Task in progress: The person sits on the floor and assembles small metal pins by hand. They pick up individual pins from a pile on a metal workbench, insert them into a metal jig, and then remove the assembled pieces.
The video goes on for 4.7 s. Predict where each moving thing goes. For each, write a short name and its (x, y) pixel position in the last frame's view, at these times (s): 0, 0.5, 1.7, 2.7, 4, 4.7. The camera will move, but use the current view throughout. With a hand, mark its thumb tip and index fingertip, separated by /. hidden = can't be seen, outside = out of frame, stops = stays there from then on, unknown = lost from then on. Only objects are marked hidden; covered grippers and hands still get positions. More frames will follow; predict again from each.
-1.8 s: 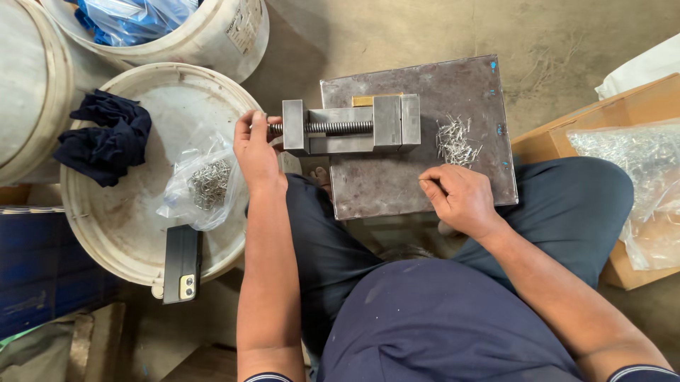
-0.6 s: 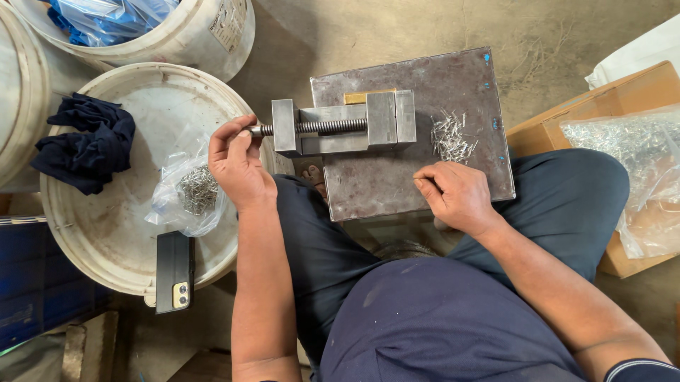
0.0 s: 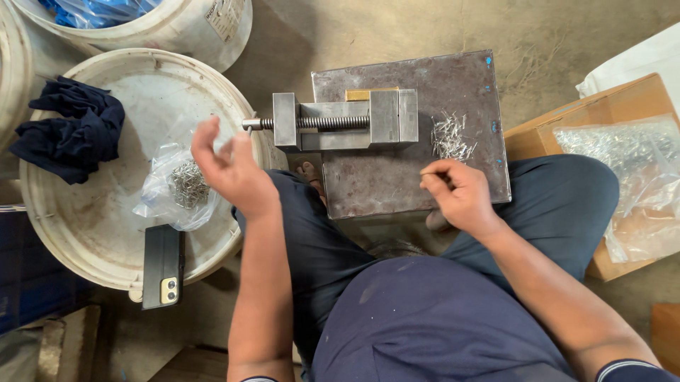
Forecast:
small metal pin: (422, 176) (427, 173) (405, 99) (405, 99) hidden hidden
small metal pin: hidden hidden hidden hidden (444, 140) (433, 166)
left hand: (243, 136)/(222, 124) (412, 176)/(419, 188) (396, 170)/(399, 165) (424, 178)/(426, 176) (406, 176)/(412, 171) (403, 166)/(407, 159)
right hand: (426, 179)/(426, 175) (428, 168)/(424, 164) (429, 126)/(424, 116) (432, 174)/(434, 169) (450, 148)/(446, 140) (446, 171)/(445, 166)

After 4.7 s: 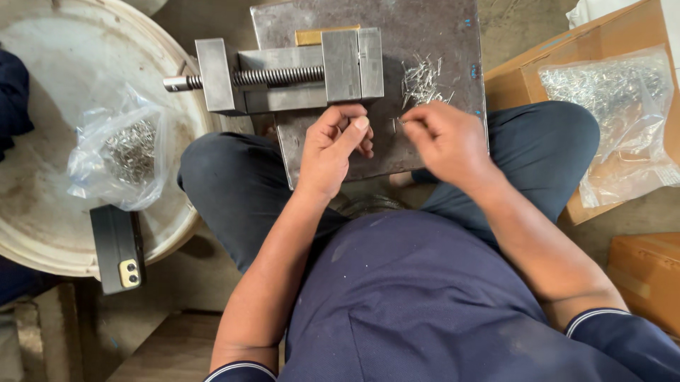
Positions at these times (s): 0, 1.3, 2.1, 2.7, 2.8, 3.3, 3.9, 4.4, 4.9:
small metal pin: (397, 121) (396, 122) (363, 51) (355, 47) (355, 47) hidden hidden hidden hidden
small metal pin: hidden hidden (373, 116) (376, 124) (379, 125) (364, 49) stops
left hand: (362, 124)/(366, 115) (390, 130)/(397, 134) (364, 125)/(375, 133) (374, 131)/(383, 134) (376, 133)/(385, 134) (362, 123)/(370, 117) (355, 122)/(363, 118) (347, 119)/(354, 117) (359, 122)/(363, 119)
right hand: (411, 127)/(410, 121) (410, 117)/(405, 124) (366, 48)/(375, 42) (374, 112)/(379, 108) (375, 124)/(380, 119) (367, 47)/(369, 39) (381, 60)/(380, 47) (402, 115)/(402, 108) (408, 122)/(412, 121)

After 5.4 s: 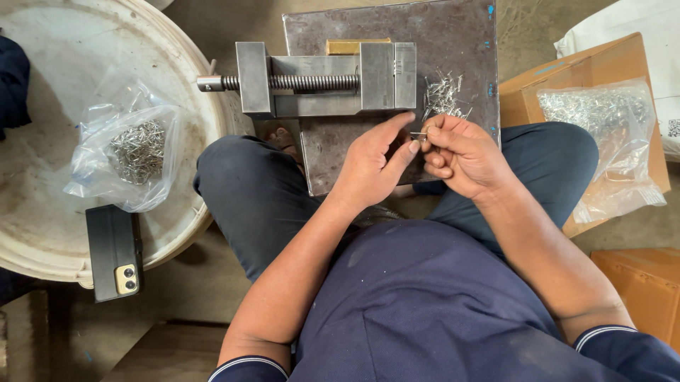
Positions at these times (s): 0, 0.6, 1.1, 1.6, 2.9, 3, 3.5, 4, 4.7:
small metal pin: (418, 135) (410, 132) (426, 119) (391, 67) hidden hidden hidden hidden hidden
small metal pin: hidden hidden (402, 125) (398, 126) (402, 67) (399, 66) (400, 70) (400, 70) hidden
left hand: (412, 145)/(408, 120) (406, 139)/(410, 136) (398, 131)/(400, 135) (392, 131)/(396, 136) (395, 135)/(399, 130) (395, 136)/(399, 131) (392, 132)/(396, 132) (370, 126)/(380, 128) (389, 131)/(392, 130)
right hand: (436, 130)/(432, 134) (421, 135)/(418, 131) (430, 119)/(431, 112) (401, 66)/(398, 59) (409, 66)/(411, 60) (408, 65)/(410, 59) (418, 73)/(417, 57) (422, 139)/(423, 133) (411, 136)/(417, 136)

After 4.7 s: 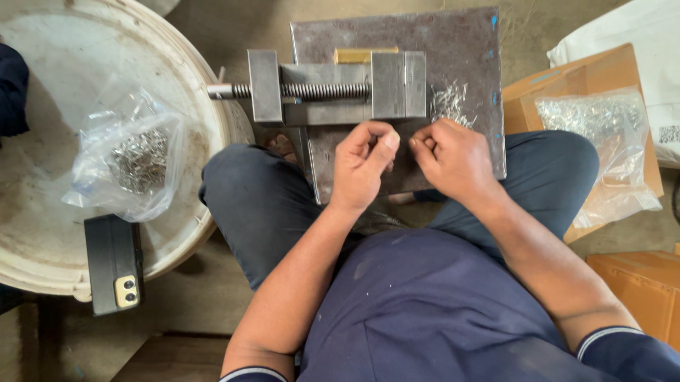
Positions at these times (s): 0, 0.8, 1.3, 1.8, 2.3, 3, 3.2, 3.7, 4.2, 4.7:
small metal pin: (411, 139) (431, 108) (415, 74) (411, 71) hidden hidden hidden hidden hidden hidden
small metal pin: hidden hidden hidden hidden hidden (405, 145) (417, 144) (417, 152) (408, 85) (407, 79)
left hand: (394, 139)/(397, 138) (401, 147)/(411, 149) (406, 146)/(409, 145) (369, 134)/(379, 140) (375, 134)/(382, 138) (389, 137)/(391, 143) (405, 141)/(403, 141) (415, 159)/(415, 160) (413, 150)/(409, 150) (415, 154)/(412, 149)
right hand: (414, 144)/(419, 144) (433, 111)/(436, 106) (422, 72)/(424, 68) (429, 120)/(431, 114) (405, 141)/(404, 133) (409, 147)/(411, 144) (420, 141)/(425, 137) (426, 154)/(426, 149) (416, 81)/(421, 80) (416, 76)/(422, 73)

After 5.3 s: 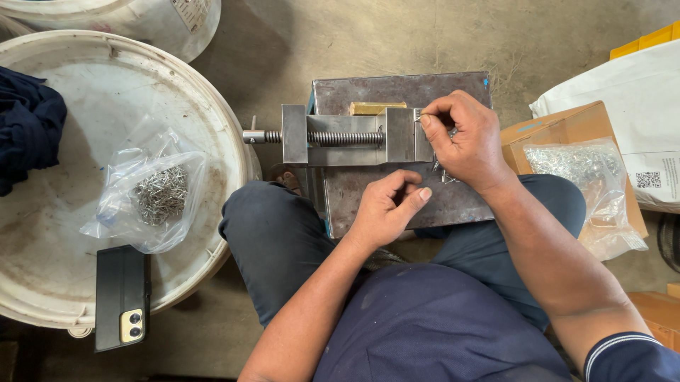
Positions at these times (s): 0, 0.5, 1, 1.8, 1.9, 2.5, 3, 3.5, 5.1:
small metal pin: hidden hidden (479, 175) (452, 186) (451, 185) (440, 189) (440, 189) (438, 193) (424, 125)
left hand: (427, 193)/(422, 187) (422, 190)/(417, 184) (431, 190)/(427, 181) (437, 181)/(440, 200) (436, 184)/(441, 201) (425, 189)/(433, 193) (429, 194)/(432, 193) (424, 193)/(426, 190) (416, 192)/(419, 187)
right hand: (424, 117)/(429, 115) (451, 137)/(454, 128) (474, 182)/(479, 174) (450, 188)/(458, 185) (447, 188)/(458, 186) (438, 190)/(446, 187) (444, 193)/(439, 183) (443, 192)/(441, 187) (449, 138)/(447, 130)

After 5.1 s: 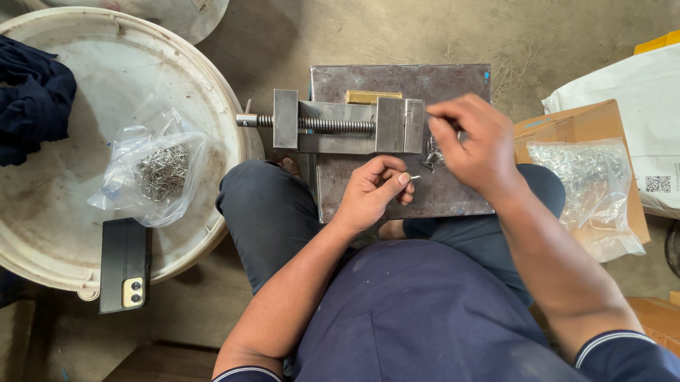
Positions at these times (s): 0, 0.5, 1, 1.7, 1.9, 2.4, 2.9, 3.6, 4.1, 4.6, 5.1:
small metal pin: (414, 177) (417, 179) (414, 115) hidden hidden hidden hidden hidden hidden hidden hidden
small metal pin: hidden hidden hidden (414, 178) (414, 175) (422, 138) (411, 116) hidden hidden hidden hidden
small metal pin: hidden hidden hidden hidden hidden hidden hidden (433, 166) (426, 169) (423, 170) (422, 182)
left hand: (403, 175)/(407, 171) (404, 176)/(406, 172) (406, 176)/(408, 170) (407, 177)/(408, 171) (407, 176)/(406, 172) (408, 176)/(409, 167) (411, 176)/(412, 168) (405, 175)/(406, 164) (405, 174)/(406, 164) (406, 176)/(407, 164) (414, 181)/(414, 184)
right hand: (434, 122)/(432, 114) (424, 181)/(423, 174) (419, 116)/(422, 113) (428, 166)/(423, 167) (426, 172)/(419, 172) (431, 142)/(435, 140) (415, 118)/(418, 113) (439, 169)/(442, 164) (435, 172)/(438, 169) (431, 173)/(430, 169) (430, 182)/(426, 182)

